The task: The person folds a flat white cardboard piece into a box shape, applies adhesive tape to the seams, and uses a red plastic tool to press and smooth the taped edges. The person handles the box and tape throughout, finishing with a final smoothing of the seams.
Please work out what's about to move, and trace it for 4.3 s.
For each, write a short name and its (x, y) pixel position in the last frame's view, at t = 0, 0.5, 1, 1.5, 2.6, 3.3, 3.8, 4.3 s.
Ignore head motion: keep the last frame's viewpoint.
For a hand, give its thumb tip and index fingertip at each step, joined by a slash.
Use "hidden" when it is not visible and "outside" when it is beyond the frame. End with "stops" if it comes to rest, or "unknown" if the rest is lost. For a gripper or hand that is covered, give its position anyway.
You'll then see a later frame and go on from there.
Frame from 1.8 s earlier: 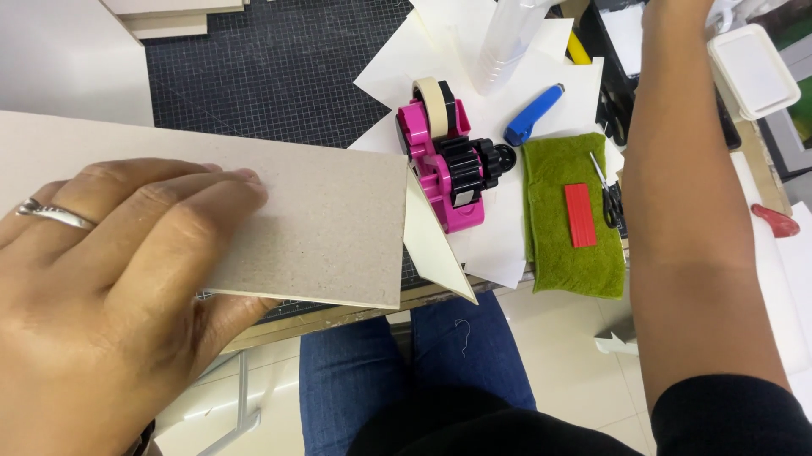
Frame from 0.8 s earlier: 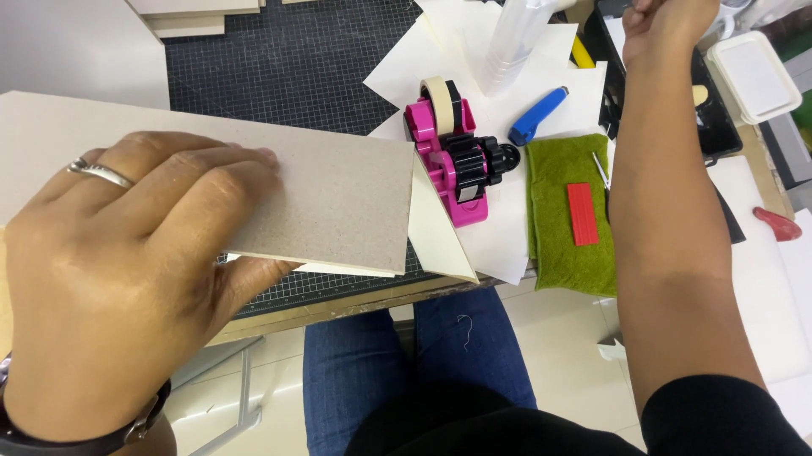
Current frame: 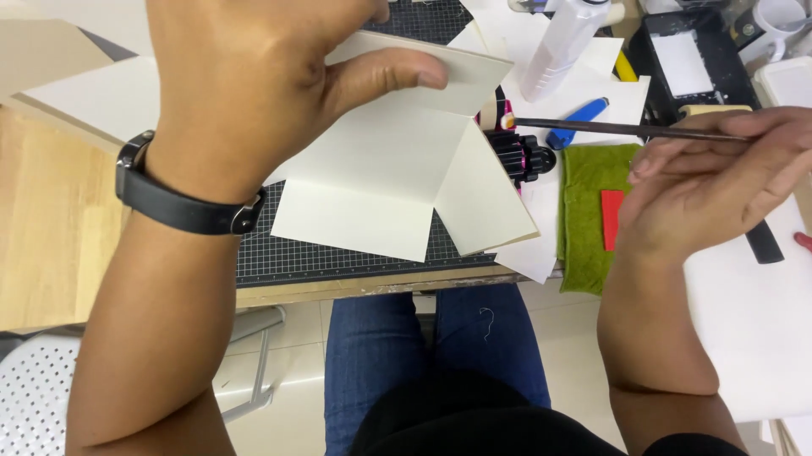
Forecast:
white and grey cardboard box piece: (374, 152) (368, 153) (367, 153) (369, 151) (381, 159) (392, 156) (390, 160) (386, 160)
thin dark glue brush: (634, 129) (610, 119) (611, 120) (613, 121) (639, 162) (651, 137) (645, 178) (655, 205)
left hand: (450, 62)/(357, 19) (452, 66)/(334, 50) (449, 67)/(337, 48) (443, 70)/(339, 44) (430, 82)/(341, 49) (424, 81)/(341, 46) (415, 89)/(338, 51) (409, 99)/(337, 51)
right hand: (804, 135)/(733, 130) (771, 116)/(703, 113) (767, 115)/(701, 112) (778, 113)/(707, 116) (808, 147)/(739, 138) (793, 142)/(729, 126) (801, 167)/(740, 160) outside/(738, 177)

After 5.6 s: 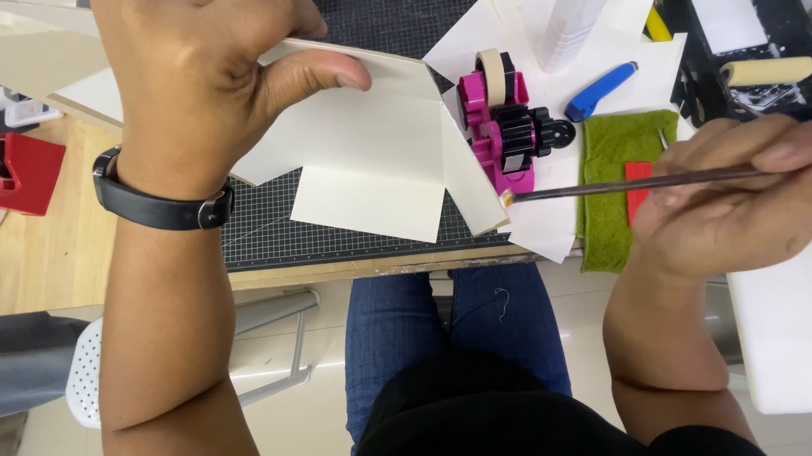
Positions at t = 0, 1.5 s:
thin dark glue brush: (647, 182) (631, 177)
right hand: outside/(748, 149) (798, 169)/(740, 168)

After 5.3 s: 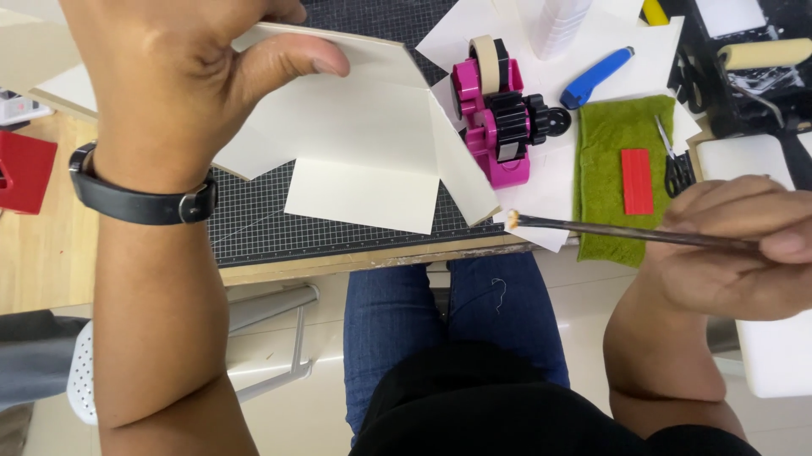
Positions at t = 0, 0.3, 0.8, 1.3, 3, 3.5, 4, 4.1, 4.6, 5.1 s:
white and grey cardboard box piece: (349, 129) (345, 121) (303, 95) (352, 111) (296, 129) (347, 154) (348, 145) (347, 150) (345, 126) (323, 114)
thin dark glue brush: (653, 236) outside (790, 108) (724, 131) stops
left hand: (349, 60)/(278, 13) (319, 48)/(282, 20) outside (99, 7)/outside (390, 263)/(414, 216) (349, 110)/(300, 14) unknown
right hand: outside/(763, 234) outside (784, 113)/(787, 113) (519, 192)/(509, 52) (412, 255)/(421, 107) (417, 248)/(431, 107) (413, 236)/(449, 104) (408, 235)/(450, 104) (404, 252)/(450, 103) (384, 233)/(453, 99)

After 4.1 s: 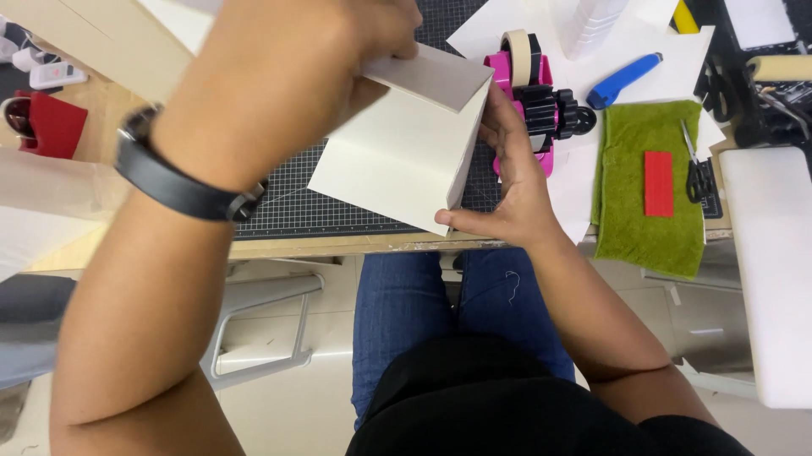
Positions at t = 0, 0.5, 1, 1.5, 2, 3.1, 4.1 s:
white and grey cardboard box piece: (393, 127) (396, 102) (376, 89) (366, 88) (363, 104) (361, 104) (360, 89)
left hand: (372, 65)/(393, 58) (364, 97)/(429, 69) (399, 114)/(447, 74) (392, 118)/(444, 79) (392, 123)/(448, 95) (419, 205)/(433, 114) (416, 172)/(426, 88)
right hand: (441, 217)/(495, 91) (437, 232)/(497, 89) (420, 212)/(499, 85) (413, 210)/(500, 87) (414, 212)/(497, 90) (414, 212)/(493, 89) (412, 191)/(484, 65)

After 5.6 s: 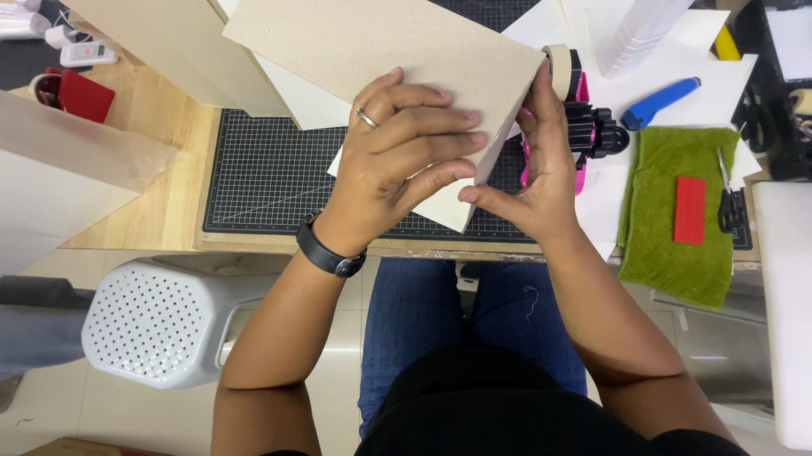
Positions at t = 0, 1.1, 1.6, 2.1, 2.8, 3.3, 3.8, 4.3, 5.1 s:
white and grey cardboard box piece: (406, 82) (413, 74) (412, 77) (408, 75) (398, 69) (392, 71) stops
pink tape dispenser: (574, 123) (562, 123) (559, 122) (554, 131) (561, 123) stops
strip of masking tape: hidden hidden hidden (569, 135) (564, 120) (465, 135) (450, 128) (460, 131) (465, 132)
left hand: (471, 168)/(479, 143) (476, 169)/(476, 134) (457, 142)/(480, 136) (449, 137)/(484, 123) (435, 135)/(481, 118) (446, 126)/(475, 101) (462, 134)/(476, 104) (484, 126)/(478, 101) (467, 155)/(500, 116)
right hand: (462, 194)/(546, 75) (622, 95)/(603, 97) (609, 88)/(608, 104) (604, 82)/(613, 98) (579, 125)/(582, 129) (528, 183)/(514, 163) (522, 176)/(506, 160) (523, 175)/(509, 164) (502, 160)/(501, 167)

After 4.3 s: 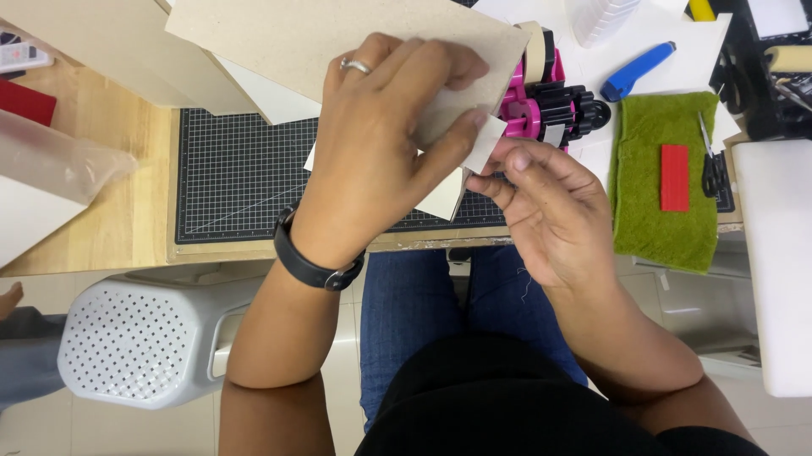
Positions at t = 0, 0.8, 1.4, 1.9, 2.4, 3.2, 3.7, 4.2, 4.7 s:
white and grey cardboard box piece: (368, 61) (371, 64) (378, 57) (379, 66) (381, 66) (383, 68) (409, 61) (412, 69) (426, 60)
strip of masking tape: (483, 143) (481, 139) (490, 90) (497, 123) (509, 144) (523, 162) (605, 141) (584, 140) (610, 131)
left hand: (477, 115)/(469, 87) (458, 146)/(492, 102) (457, 140)/(489, 92) (440, 142)/(490, 97) (454, 145)/(490, 98) (458, 145)/(489, 100) (475, 111)/(518, 39) (478, 65)/(524, 25) (498, 62)/(540, 26)
right hand: (518, 162)/(502, 152) (494, 148)/(494, 156) (491, 144)/(485, 157) (488, 147)/(486, 163) (497, 126)/(499, 150) (486, 129)/(513, 128) (546, 109)/(552, 114) (513, 92)/(524, 33) (507, 94)/(531, 37)

